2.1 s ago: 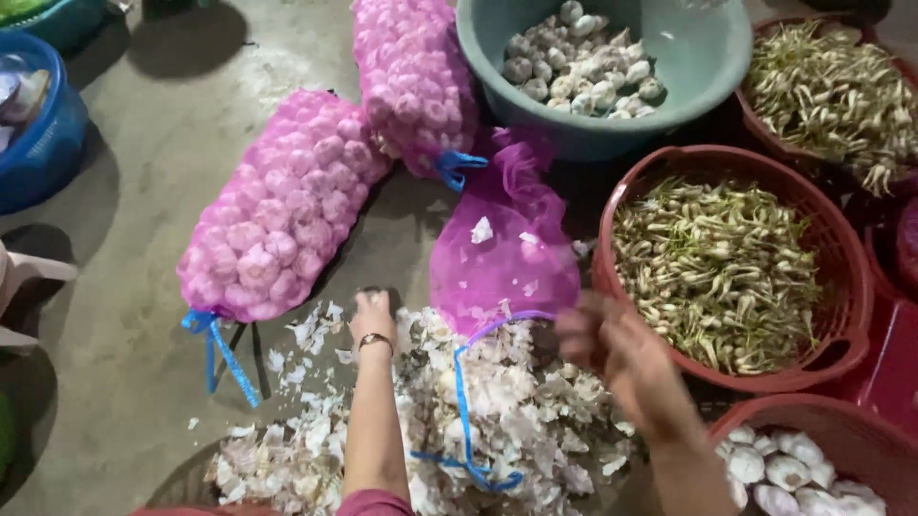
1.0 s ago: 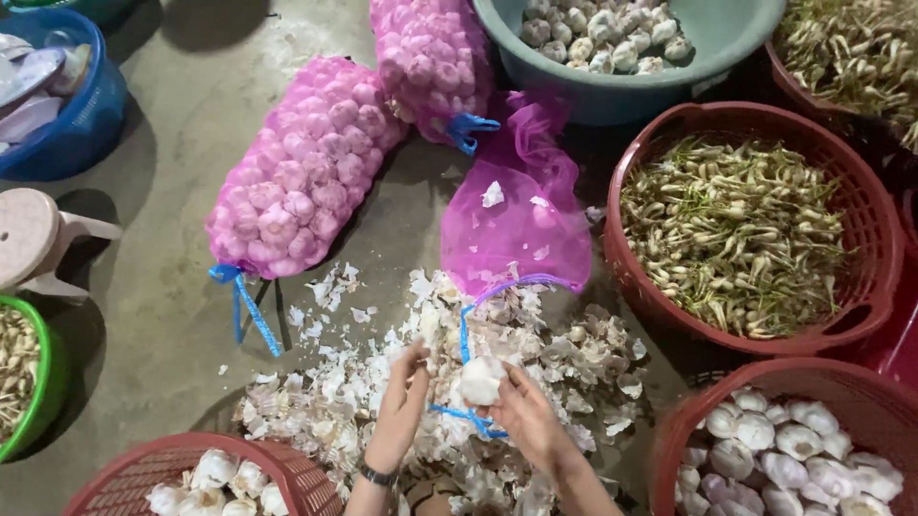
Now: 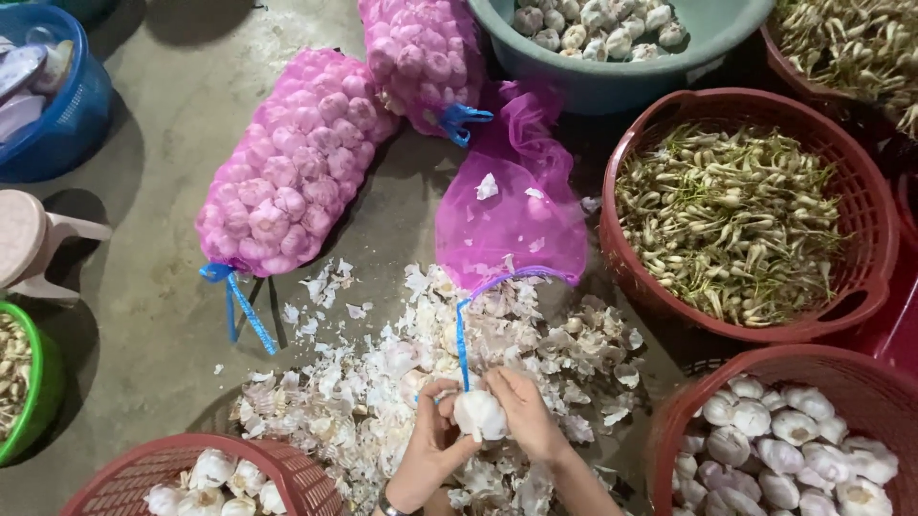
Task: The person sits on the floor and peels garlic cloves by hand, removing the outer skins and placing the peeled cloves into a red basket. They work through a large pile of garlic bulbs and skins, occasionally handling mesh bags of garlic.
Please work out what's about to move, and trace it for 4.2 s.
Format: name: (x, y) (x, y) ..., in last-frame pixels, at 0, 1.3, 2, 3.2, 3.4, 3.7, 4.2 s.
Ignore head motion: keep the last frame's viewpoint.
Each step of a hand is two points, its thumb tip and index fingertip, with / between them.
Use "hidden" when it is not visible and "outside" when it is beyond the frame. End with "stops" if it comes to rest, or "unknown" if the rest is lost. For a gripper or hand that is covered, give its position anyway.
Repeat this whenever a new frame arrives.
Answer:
white garlic bulb: (479, 414) (446, 389) (528, 379) hidden hidden hidden hidden
left hand: (482, 442)/(461, 381) (435, 406)/(445, 374) (462, 435)/(453, 443) (458, 400)/(467, 382) (475, 420)/(473, 399) (468, 416)/(467, 418) (470, 420)/(463, 367)
right hand: (491, 375)/(477, 389) (478, 408)/(482, 404) (545, 386)/(515, 360) (478, 388)/(459, 375) (485, 387)/(466, 378) (487, 382)/(482, 407) (492, 376)/(478, 393)

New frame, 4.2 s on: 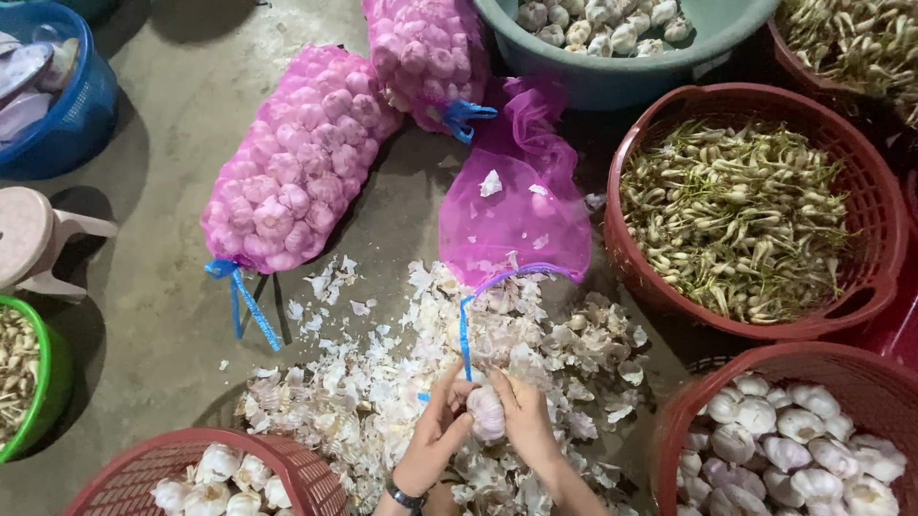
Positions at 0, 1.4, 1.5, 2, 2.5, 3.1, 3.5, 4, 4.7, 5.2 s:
white garlic bulb: hidden hidden hidden (454, 399) (457, 398) (469, 417) (467, 410) (464, 410) hidden hidden
left hand: (474, 420)/(467, 367) (424, 405)/(437, 377) (428, 405)/(435, 375) (427, 379)/(444, 348) (467, 427)/(450, 371) (451, 404)/(463, 376) (444, 397)/(470, 381) (448, 394)/(464, 382) (452, 323)/(439, 316) (435, 382)/(452, 362)
right hand: (496, 376)/(482, 393) (568, 422)/(563, 402) (500, 432)/(491, 387) (465, 414)/(461, 375) (495, 395)/(488, 384) (480, 389)/(469, 381) (493, 388)/(478, 393) (464, 419)/(461, 394) (556, 346)/(538, 337) (468, 413)/(459, 375)

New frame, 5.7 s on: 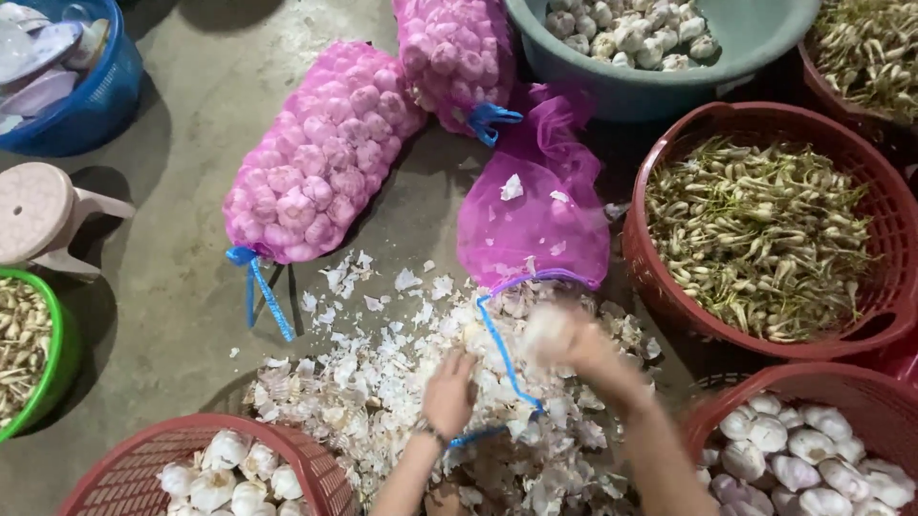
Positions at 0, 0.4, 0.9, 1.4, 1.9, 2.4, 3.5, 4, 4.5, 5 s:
yellowish garlic bulb: hidden hidden (472, 391) (468, 405) (463, 411) (456, 406) hidden hidden hidden hidden
white garlic bulb: hidden hidden hidden hidden hidden hidden (471, 390) (468, 396) (470, 415) (477, 419)
left hand: (466, 382)/(477, 354) (480, 361)/(477, 342) (452, 377)/(460, 373) (476, 427)/(461, 370) (481, 441)/(463, 382) (439, 400)/(473, 389) (448, 372)/(454, 373) (471, 415)/(467, 373) (453, 392)/(469, 379) (465, 409)/(471, 378)
right hand: (543, 359)/(539, 314) (526, 377)/(519, 356) (465, 408)/(481, 355) (490, 390)/(478, 378) (478, 403)/(464, 385) (468, 422)/(471, 393) (474, 403)/(480, 371) (483, 403)/(471, 368) (490, 390)/(470, 386) (490, 391)/(471, 396)

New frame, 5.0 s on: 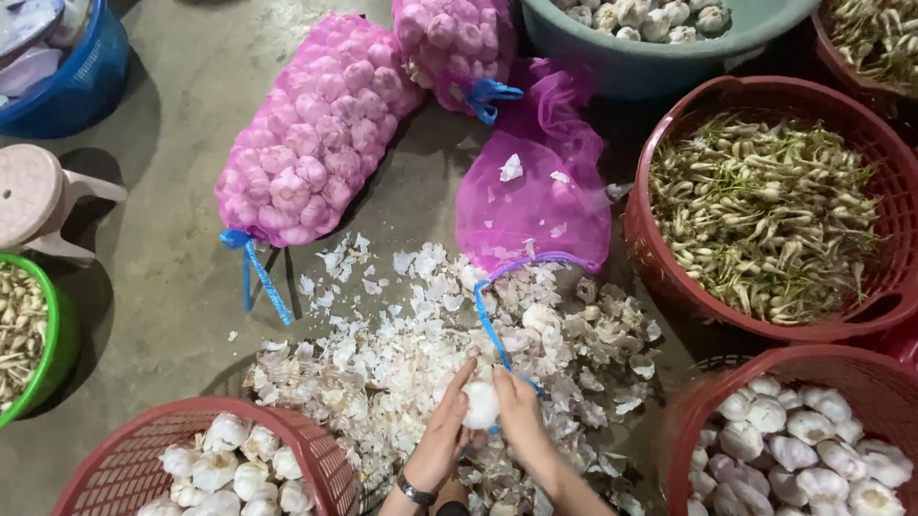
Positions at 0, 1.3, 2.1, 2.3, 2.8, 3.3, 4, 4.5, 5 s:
empty purple mesh bag: (534, 186) (534, 186) (534, 186) (534, 186) (534, 186) (534, 186) (463, 244) (530, 206) (504, 231)
papery garlic bulb: hidden hidden (473, 385) (482, 379) (470, 404) (503, 396) (475, 407) hidden hidden
left hand: (467, 394)/(473, 363) (412, 382)/(399, 360) (411, 473)/(408, 430) outside/(309, 510) outside/(308, 497) (405, 282)/(419, 267) (453, 307)/(455, 296) (512, 270)/(518, 266) (543, 310)/(544, 285)
right hand: (492, 376)/(473, 381) (522, 410)/(526, 367) (477, 395)/(479, 368) (486, 390)/(488, 360) (474, 442)/(465, 384) (497, 414)/(509, 375) (492, 416)/(474, 390) unknown

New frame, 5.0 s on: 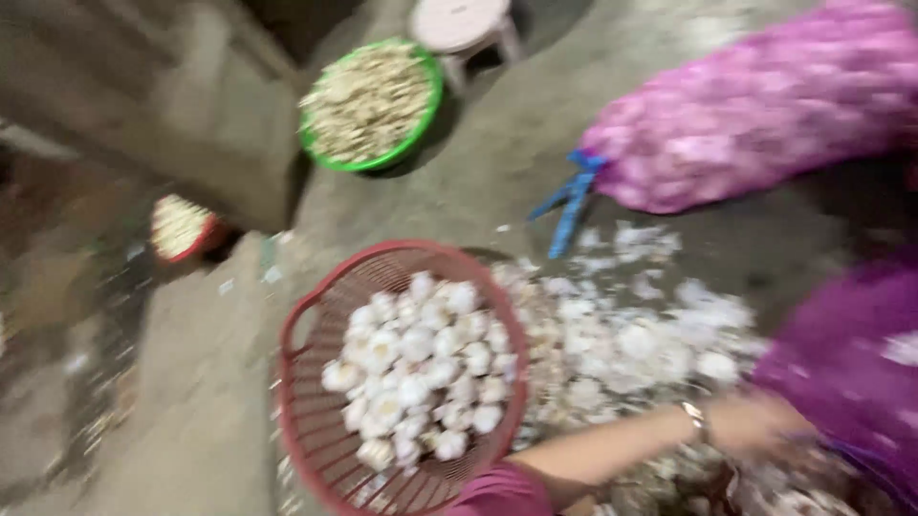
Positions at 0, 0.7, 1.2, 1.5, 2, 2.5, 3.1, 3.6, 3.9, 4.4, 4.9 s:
empty purple mesh bag: (858, 365) outside stops
white garlic bulb: hidden (684, 422) (699, 466) (648, 464) hidden hidden hidden hidden hidden hidden hidden
white garlic bulb: (635, 341) (635, 341) (635, 341) (635, 341) (649, 388) (664, 443) (684, 479) hidden hidden hidden hidden
white garlic bulb: hidden hidden hidden hidden hidden hidden hidden hidden hidden (647, 433) (658, 458)
left hand: (795, 461)/(816, 440) (679, 414)/(686, 399) (607, 448)/(627, 426) (657, 498)/(690, 459) (627, 378)/(629, 347) (662, 409)/(670, 417) (631, 428)/(645, 368) (578, 412)/(569, 383) (616, 442)/(642, 421) (658, 403)/(655, 391) (641, 426)/(651, 389)
right hand: (679, 497)/(646, 477) (826, 511)/(839, 490) (722, 491)/(710, 462) (670, 468)/(640, 457) (663, 486)/(660, 464) (654, 465)/(693, 446) (730, 484)/(688, 452) (659, 488)/(660, 500) outside/(752, 508) (716, 487)/(709, 467) (669, 485)/(686, 440)

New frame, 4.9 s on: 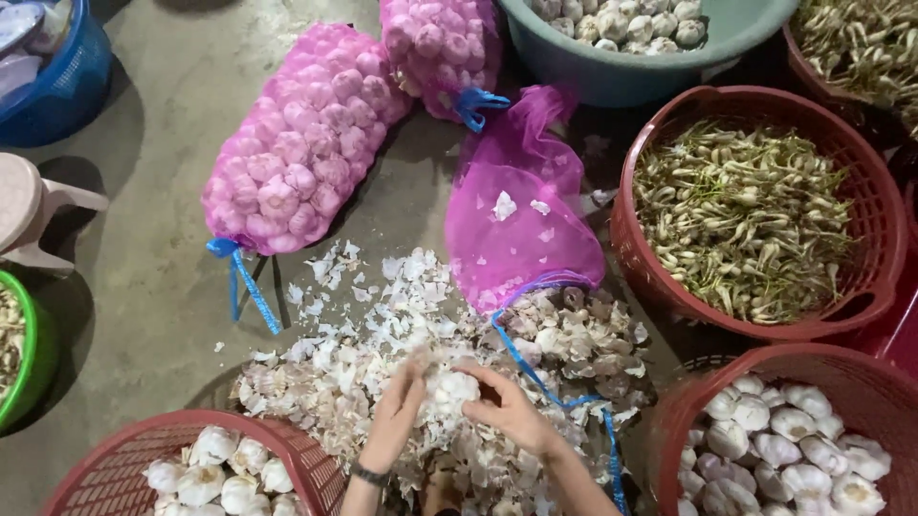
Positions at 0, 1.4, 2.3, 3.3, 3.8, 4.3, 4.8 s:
white garlic bulb: (453, 393) (457, 414) hidden hidden hidden hidden hidden
white garlic bulb: hidden hidden hidden (461, 395) (428, 419) (431, 414) (526, 354)
left hand: (430, 383)/(420, 349) (435, 383)/(457, 385) (366, 417)/(358, 399) (466, 425)/(456, 370) (409, 401)/(437, 382) (416, 409)/(426, 372) (482, 404)/(487, 371)
right hand: (463, 407)/(455, 364) (455, 391)/(463, 386) (476, 393)/(465, 363) (479, 376)/(462, 384) (446, 434)/(426, 400) (449, 417)/(432, 391) (515, 374)/(521, 348)

